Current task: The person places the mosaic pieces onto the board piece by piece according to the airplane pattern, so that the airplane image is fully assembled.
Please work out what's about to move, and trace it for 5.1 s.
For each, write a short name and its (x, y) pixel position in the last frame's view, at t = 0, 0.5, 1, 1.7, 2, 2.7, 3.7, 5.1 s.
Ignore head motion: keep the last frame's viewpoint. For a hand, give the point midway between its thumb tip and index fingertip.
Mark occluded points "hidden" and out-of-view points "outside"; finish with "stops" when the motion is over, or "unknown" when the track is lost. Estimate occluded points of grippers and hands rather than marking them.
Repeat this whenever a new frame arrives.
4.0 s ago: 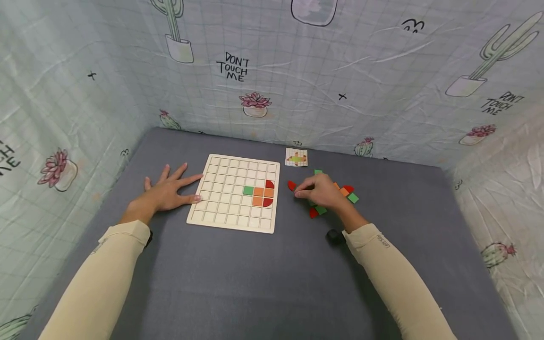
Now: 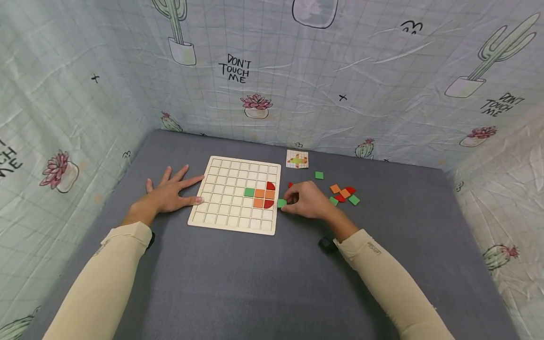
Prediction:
green square tile: (281, 203) (271, 203) (264, 203) (254, 202) (251, 201) stops
right hand: (281, 207) (270, 207) (264, 207) (253, 206) (250, 205) (248, 206) (258, 197) (321, 176)

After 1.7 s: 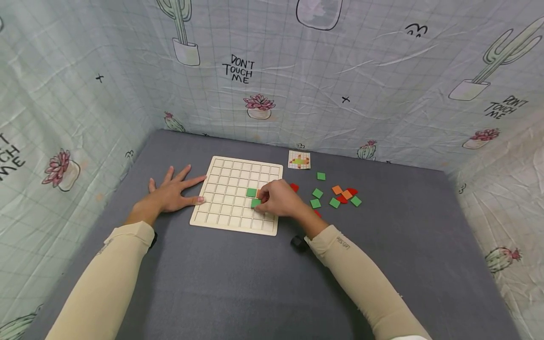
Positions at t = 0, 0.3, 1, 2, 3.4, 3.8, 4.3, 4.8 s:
green square tile: (321, 176) (321, 176) (321, 176) (321, 176) (322, 176) (321, 177) (318, 181) (306, 183)
right hand: (255, 207) (252, 206) (250, 206) (260, 198) (323, 177) (323, 179) (318, 183) (307, 186)

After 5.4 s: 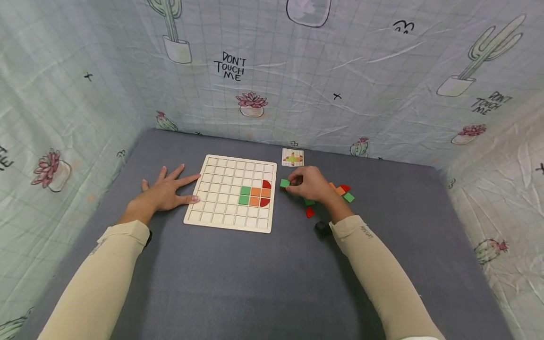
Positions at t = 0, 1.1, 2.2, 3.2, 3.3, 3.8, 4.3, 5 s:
green square tile: (285, 183) (266, 187) (246, 190) (237, 190) stops
right hand: (286, 187) (267, 189) (247, 192) (237, 191) (237, 191) (236, 191) (236, 191) (245, 183)

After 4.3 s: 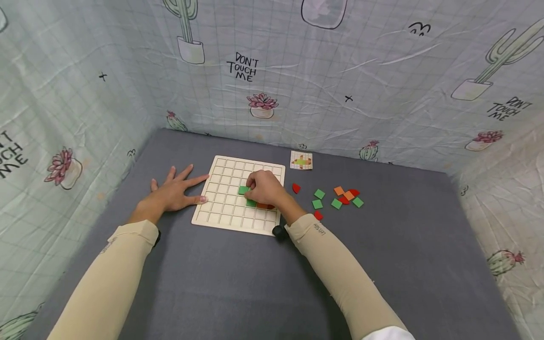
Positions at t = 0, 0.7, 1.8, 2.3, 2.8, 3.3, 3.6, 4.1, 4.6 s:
green square tile: (337, 204) (337, 204) hidden hidden (336, 203) (336, 204) (336, 204) (331, 204) (317, 204)
right hand: (244, 193) (253, 184) (305, 186) (323, 195) (337, 205) (337, 208) (338, 208) (331, 208) (319, 208)

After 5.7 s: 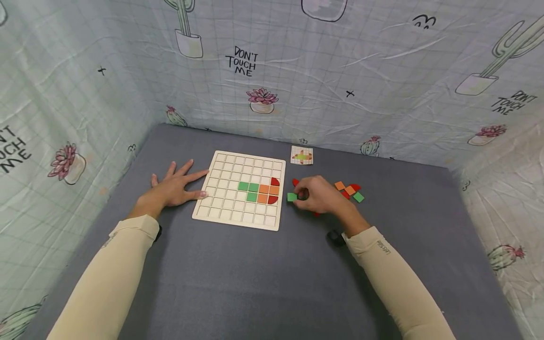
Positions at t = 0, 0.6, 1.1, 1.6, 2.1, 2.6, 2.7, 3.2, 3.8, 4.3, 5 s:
green square tile: (292, 197) (283, 198) (276, 199) (267, 198) (260, 198) (252, 198) (251, 198) (248, 197) (244, 196) stops
right hand: (293, 201) (285, 200) (277, 201) (269, 201) (263, 200) (256, 201) (255, 202) (250, 200) (246, 199) stops

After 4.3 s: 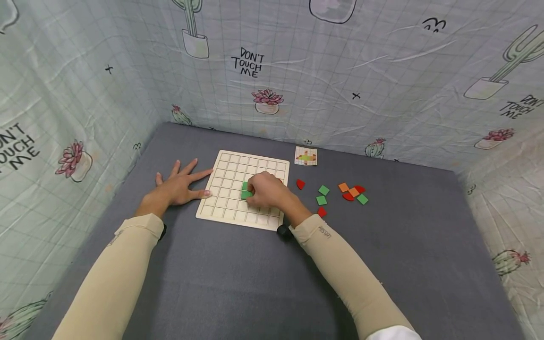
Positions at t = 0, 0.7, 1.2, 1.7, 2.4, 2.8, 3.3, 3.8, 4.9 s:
right hand: (248, 198) (248, 198) (251, 188) (282, 180) (319, 184) (324, 189) (320, 193) (319, 193) (317, 196)

